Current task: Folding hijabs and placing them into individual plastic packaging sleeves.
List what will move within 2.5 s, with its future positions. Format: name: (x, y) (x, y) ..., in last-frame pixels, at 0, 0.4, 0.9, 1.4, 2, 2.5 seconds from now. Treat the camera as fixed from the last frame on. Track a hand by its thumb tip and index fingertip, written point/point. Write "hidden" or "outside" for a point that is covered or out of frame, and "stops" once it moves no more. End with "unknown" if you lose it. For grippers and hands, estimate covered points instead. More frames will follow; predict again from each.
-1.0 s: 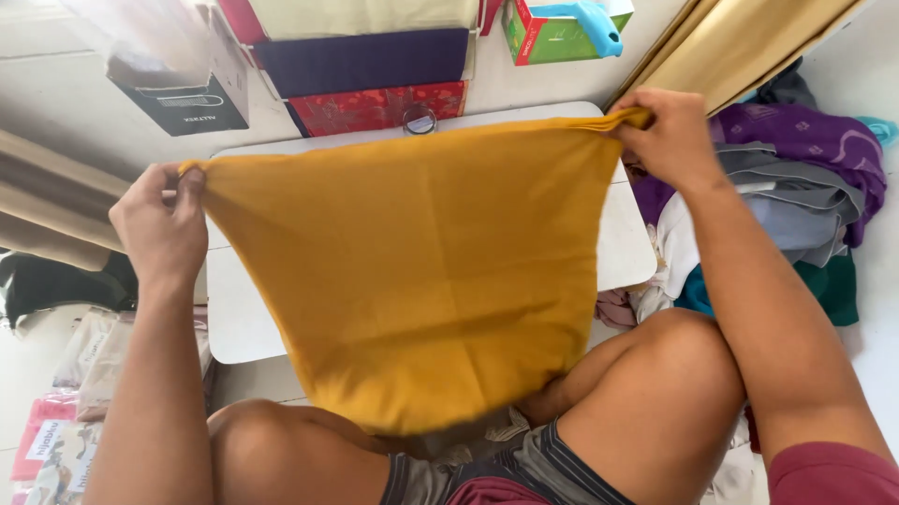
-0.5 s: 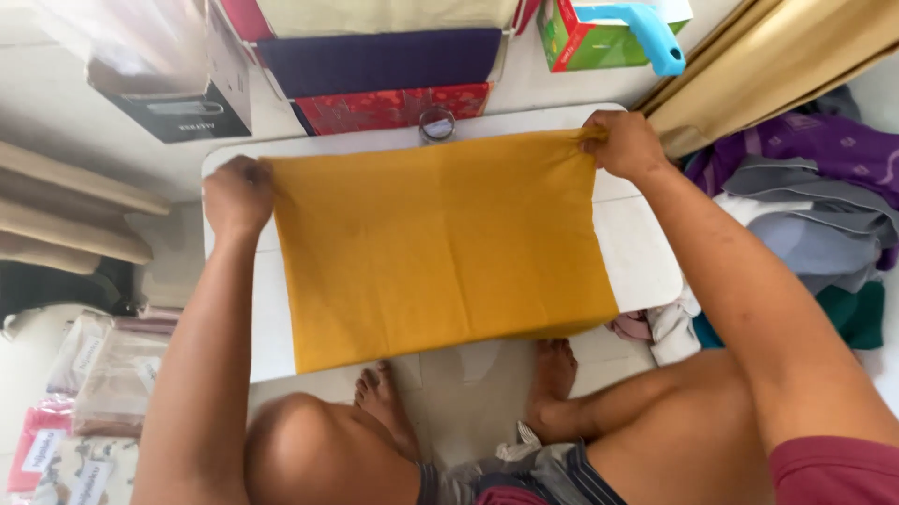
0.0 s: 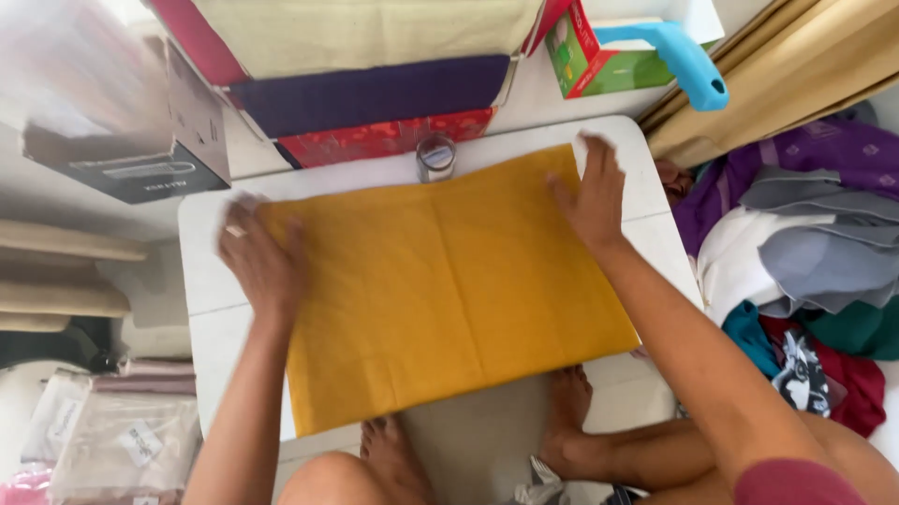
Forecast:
blue lint roller: (671, 48) (671, 48) (671, 48) outside (609, 298) (570, 176)
left hand: (305, 228)/(265, 217) (381, 321)/(339, 267) (379, 308)/(338, 252) (370, 281)/(328, 228) (359, 330)/(352, 281) (338, 343)/(342, 311)
right hand: (549, 188)/(578, 144) (527, 252)/(547, 197) (533, 242)/(551, 200) (688, 34)/outside (624, 331)/(620, 299) (580, 208)/(582, 175)

